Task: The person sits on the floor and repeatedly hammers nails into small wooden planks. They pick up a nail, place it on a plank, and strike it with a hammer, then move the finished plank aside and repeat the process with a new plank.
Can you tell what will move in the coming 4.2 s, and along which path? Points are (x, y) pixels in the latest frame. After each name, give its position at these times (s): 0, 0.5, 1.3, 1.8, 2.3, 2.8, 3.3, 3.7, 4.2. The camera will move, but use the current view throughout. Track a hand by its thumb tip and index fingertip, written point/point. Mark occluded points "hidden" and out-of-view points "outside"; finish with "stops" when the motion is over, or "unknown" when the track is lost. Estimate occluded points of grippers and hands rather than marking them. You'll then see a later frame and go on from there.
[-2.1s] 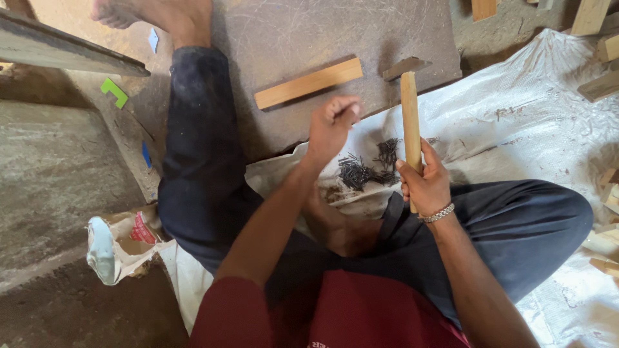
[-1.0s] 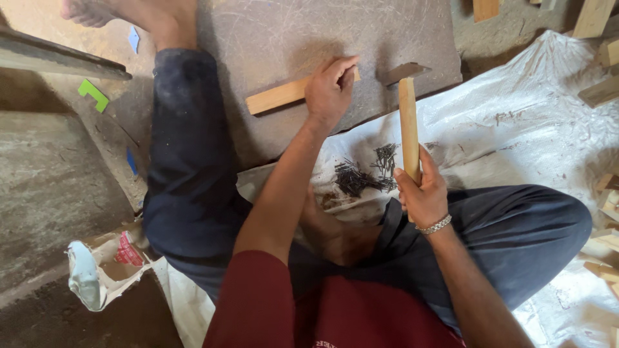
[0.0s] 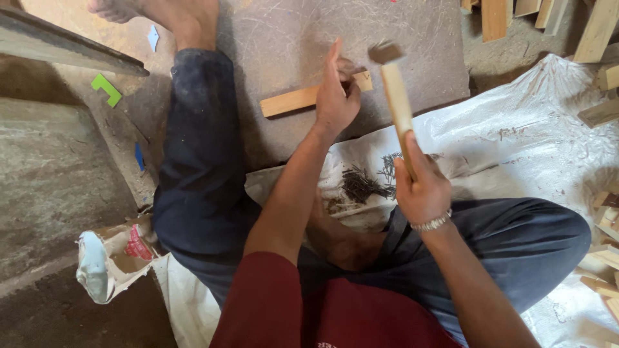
wooden-handled hammer: (399, 111) (391, 113) (428, 143) (418, 138) (396, 133) (403, 125) (409, 132) stops
orange-tan wooden plank: (315, 95) (315, 95) (347, 70) (308, 101) stops
small dark nail: hidden hidden hidden hidden hidden (374, 171) (374, 174) (368, 146) (351, 74)
left hand: (356, 84)/(336, 41) (351, 85)/(335, 41) (328, 45)/(299, 19) (340, 164)/(344, 151) (376, 198)/(375, 194) (373, 177)/(375, 167) (369, 177)/(374, 171) (364, 148)/(367, 143) (352, 76)/(354, 67)
right hand: (394, 157)/(412, 127) (393, 161)/(406, 131) (415, 183)/(439, 154) (406, 179)/(430, 148) (392, 174)/(413, 141) (397, 169)/(420, 138) (404, 177)/(424, 148) stops

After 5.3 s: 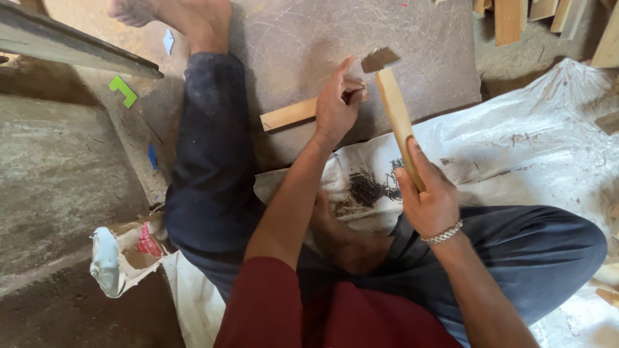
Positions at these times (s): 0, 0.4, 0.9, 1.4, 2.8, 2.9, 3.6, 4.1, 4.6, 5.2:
wooden-handled hammer: (399, 118) (406, 112) (422, 124) (416, 143) (439, 118) (433, 123) (431, 148) (432, 150) (401, 143) (410, 162)
light wood-grain plank: (608, 41) (608, 41) (608, 41) (608, 41) outside outside (430, 82) (324, 93) (320, 104) (320, 104)
left hand: (360, 91)/(349, 56) (360, 93)/(346, 57) (354, 96)/(340, 59) (351, 99)/(343, 65) outside outside/(614, 37) (392, 126)/(394, 118) (289, 126)/(271, 105) (366, 209)/(373, 202) (382, 204)/(373, 203)
right hand: (397, 170)/(413, 138) (403, 168)/(423, 140) (413, 175)/(440, 160) (408, 187)/(430, 155) (423, 166)/(420, 154) (421, 166)/(420, 152) (422, 170)/(432, 149) (415, 181)/(442, 152) (393, 183)/(417, 150) (396, 199)/(420, 167)

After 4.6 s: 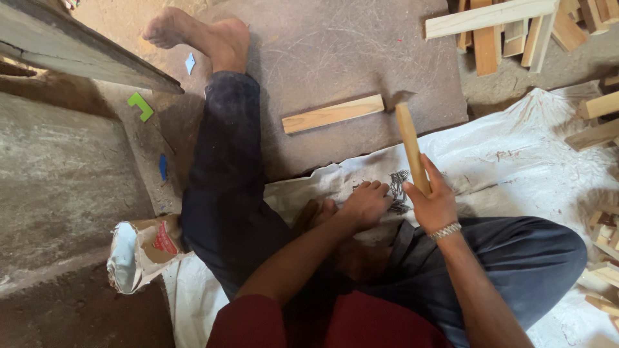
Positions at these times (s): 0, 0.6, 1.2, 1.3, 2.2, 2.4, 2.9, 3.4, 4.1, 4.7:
wooden-handled hammer: (411, 147) (419, 164) (423, 160) (423, 161) (424, 160) (422, 157) (410, 133) (412, 129) (429, 160) (432, 159)
light wood-grain plank: (333, 114) (333, 114) (333, 114) (333, 114) (333, 114) (333, 114) (333, 114) (333, 114) (334, 121) (360, 105)
small dark nail: hidden hidden (375, 136) (376, 117) (385, 100) (385, 101) (381, 102) (379, 101) hidden hidden
left hand: (377, 213)/(384, 206) (393, 207)/(384, 207) (376, 140)/(378, 131) (373, 121)/(377, 114) (381, 101)/(388, 93) (381, 105)/(388, 93) (379, 106)/(369, 73) (379, 107)/(365, 71) (375, 115)/(374, 85) (328, 98)/(317, 90)
right hand: (405, 183)/(425, 153) (408, 198)/(428, 170) (416, 198)/(436, 169) (416, 197)/(437, 168) (416, 195)/(436, 168) (416, 190)/(435, 160) (412, 176)/(422, 144) (416, 173)/(426, 138) (424, 196)/(442, 165) (425, 195)/(446, 167)

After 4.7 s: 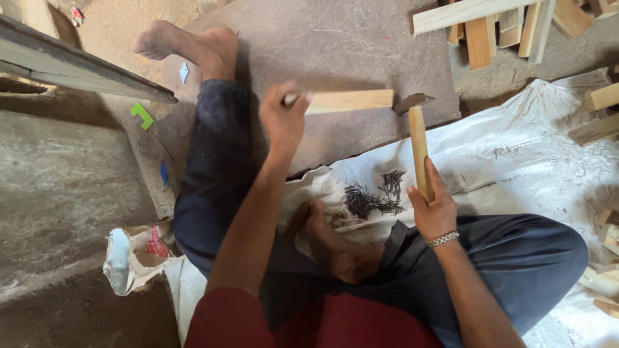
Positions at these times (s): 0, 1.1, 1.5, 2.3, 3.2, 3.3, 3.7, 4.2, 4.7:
wooden-handled hammer: (420, 153) (408, 152) (421, 151) (426, 155) (426, 155) (426, 155) (424, 152) (414, 158) (380, 126)
light wood-grain plank: (341, 101) (315, 122) stops
small dark nail: hidden hidden hidden (382, 194) (360, 135) (358, 115) (359, 102) stops
left hand: (308, 95)/(297, 87) (376, 210)/(380, 206) (380, 203)/(373, 196) (382, 203)/(382, 196) (361, 137)/(363, 132) (357, 119)/(358, 112) (359, 104)/(359, 97) (358, 106)/(361, 97) (357, 108)/(342, 75)
right hand: (410, 188)/(430, 160) (400, 188)/(421, 157) (407, 190)/(429, 162) outside unknown

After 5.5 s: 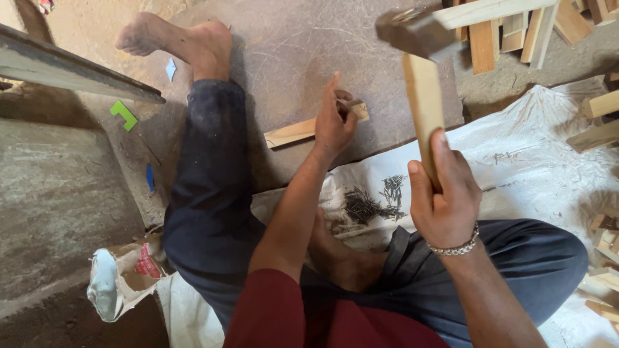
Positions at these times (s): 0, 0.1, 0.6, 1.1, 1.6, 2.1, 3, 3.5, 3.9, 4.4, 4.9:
wooden-handled hammer: (427, 111) (432, 119) (411, 163) (425, 169) (422, 160) (420, 164) (421, 173) (391, 149) (402, 149) (407, 171) (412, 180)
light wood-grain plank: (315, 127) (315, 127) (312, 133) (398, 81) hidden hidden hidden hidden hidden hidden hidden
pale whitish wooden plank: (493, 9) (493, 9) (493, 9) (493, 9) (493, 9) outside (340, 120) (312, 128) stops
small dark nail: hidden hidden hidden hidden hidden hidden hidden hidden hidden (367, 195) (361, 160)
left hand: (353, 114)/(336, 74) (350, 114)/(336, 75) (348, 115)/(341, 88) (389, 110)/(385, 99) outside (468, 21)/outside (315, 116)/(314, 103) (363, 214)/(369, 209) (363, 214)/(370, 207) (360, 199)/(369, 190) (354, 159)/(358, 155)
right hand: (414, 166)/(441, 139) (410, 167)/(438, 150) (402, 198)/(421, 165) (418, 186)/(430, 161) (415, 184)/(408, 170) (413, 180)/(422, 156) (414, 189)/(429, 163) (386, 185)/(404, 151) (391, 188)/(411, 154) (400, 203)/(413, 168) (406, 202)/(414, 170)

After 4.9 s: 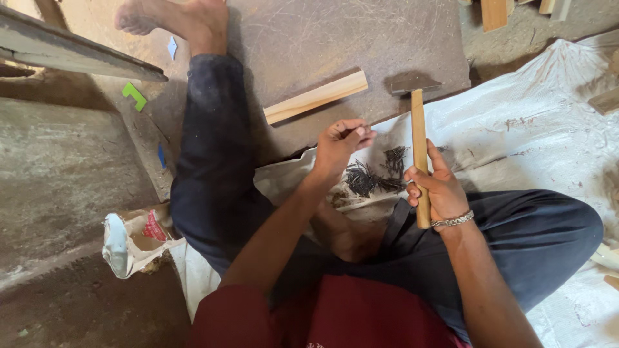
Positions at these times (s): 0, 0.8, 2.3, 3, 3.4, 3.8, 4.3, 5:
wooden-handled hammer: (420, 148) (421, 143) (398, 90) (384, 110) (419, 140) (427, 145) (425, 146) (405, 129)
pale whitish wooden plank: (315, 98) (315, 98) (315, 98) (315, 98) (302, 102) (334, 58) (307, 97) (307, 97)
small dark nail: (368, 130) (363, 70) (359, 75) hidden hidden hidden hidden hidden
left hand: (361, 129)/(364, 125) (362, 71)/(364, 64) (360, 82)/(344, 43) (351, 88)/(338, 45) (358, 87)/(353, 69) (329, 44)/(311, 17) (319, 125)/(309, 114) (378, 186)/(380, 182)
right hand: (412, 170)/(423, 139) (415, 166)/(425, 135) (391, 132)/(406, 98) (390, 144)/(395, 110) (407, 168)/(428, 134) (413, 165)/(436, 133) (409, 161)/(433, 128) (393, 157)/(413, 121)

